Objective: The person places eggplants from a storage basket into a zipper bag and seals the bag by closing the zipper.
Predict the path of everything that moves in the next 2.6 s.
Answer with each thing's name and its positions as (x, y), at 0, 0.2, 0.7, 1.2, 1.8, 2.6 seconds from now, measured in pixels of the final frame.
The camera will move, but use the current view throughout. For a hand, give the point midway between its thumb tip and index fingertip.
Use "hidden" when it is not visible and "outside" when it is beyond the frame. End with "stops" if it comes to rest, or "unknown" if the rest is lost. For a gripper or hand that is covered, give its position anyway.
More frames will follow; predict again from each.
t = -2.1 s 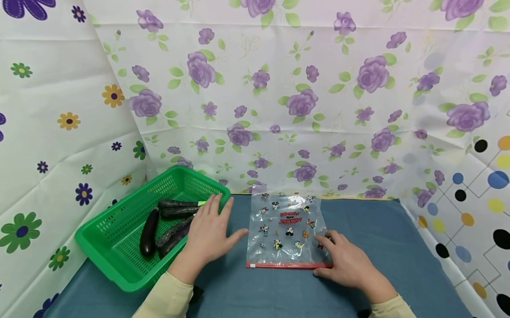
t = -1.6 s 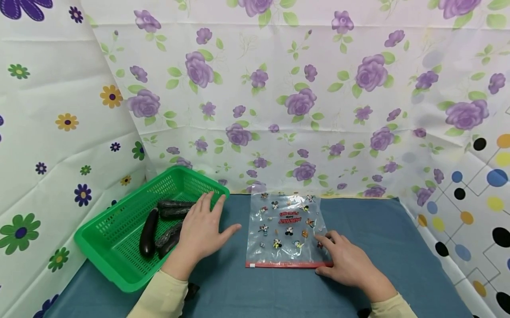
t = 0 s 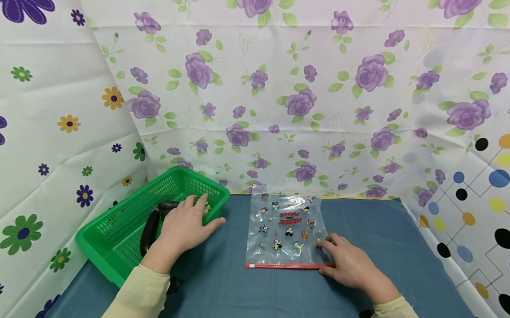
left hand: (213, 205) (211, 205) (204, 203) (201, 198) (187, 192) (174, 204)

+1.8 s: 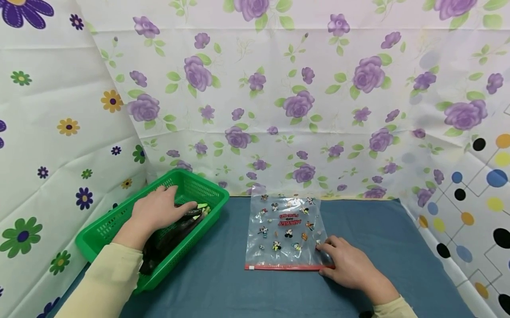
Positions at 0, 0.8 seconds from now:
left hand: (186, 194) (174, 206)

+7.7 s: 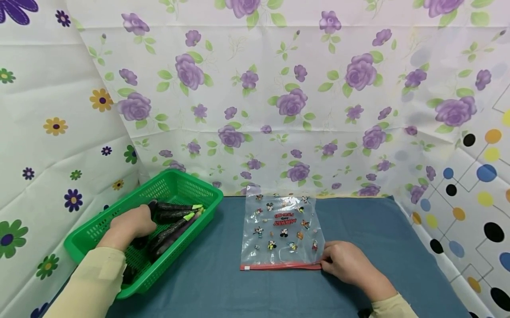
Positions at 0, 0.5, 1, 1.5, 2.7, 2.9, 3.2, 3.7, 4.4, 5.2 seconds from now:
dark purple eggplant: (145, 224) (149, 218) (157, 210) (165, 204) (188, 193) (193, 192) (201, 193) (210, 196) (226, 203) (248, 216)
left hand: (150, 216) (153, 209) (160, 202) (167, 197) (189, 185) (194, 185) (201, 187) (210, 190) (223, 199) (248, 210)

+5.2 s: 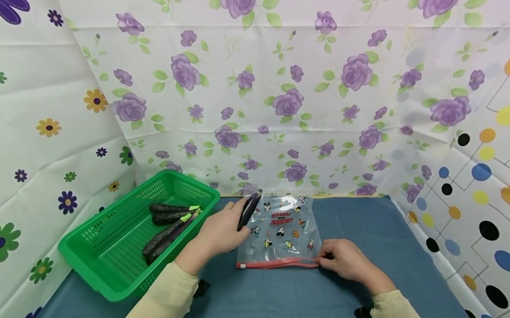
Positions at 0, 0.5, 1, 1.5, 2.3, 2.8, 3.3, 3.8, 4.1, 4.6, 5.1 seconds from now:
dark purple eggplant: (245, 216) (256, 224) (267, 236) (273, 246) (281, 261) (283, 268) (284, 271) (284, 275) (283, 275) (281, 275) (276, 271)
left hand: (245, 210) (254, 217) (265, 228) (273, 238) (282, 256) (284, 264) (285, 268) (288, 271) (286, 270) (282, 271) (276, 267)

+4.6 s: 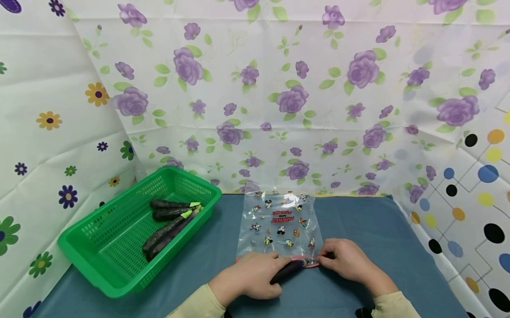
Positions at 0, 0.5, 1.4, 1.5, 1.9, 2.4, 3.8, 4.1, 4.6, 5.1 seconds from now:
dark purple eggplant: (282, 274) (277, 270) (271, 265) (270, 265) (269, 263) (266, 260) (265, 253) stops
left hand: (283, 270) (277, 266) (265, 263) (265, 261) (263, 262) (259, 257) (261, 256) (262, 259) (262, 266) (262, 273)

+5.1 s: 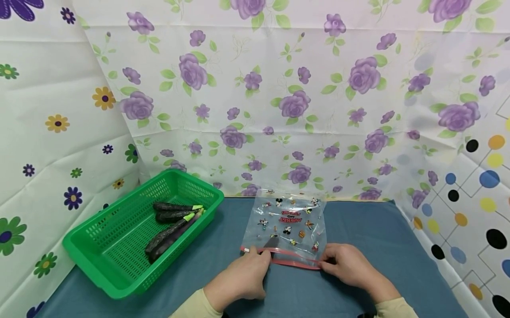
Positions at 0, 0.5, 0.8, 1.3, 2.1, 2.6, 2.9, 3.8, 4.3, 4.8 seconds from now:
dark purple eggplant: (268, 255) (268, 255) (268, 254) (269, 251) (267, 247) (266, 246) (266, 245) (265, 239) stops
left hand: (264, 276) (267, 275) (268, 270) (270, 267) (271, 265) (269, 264) (270, 263) (268, 256) stops

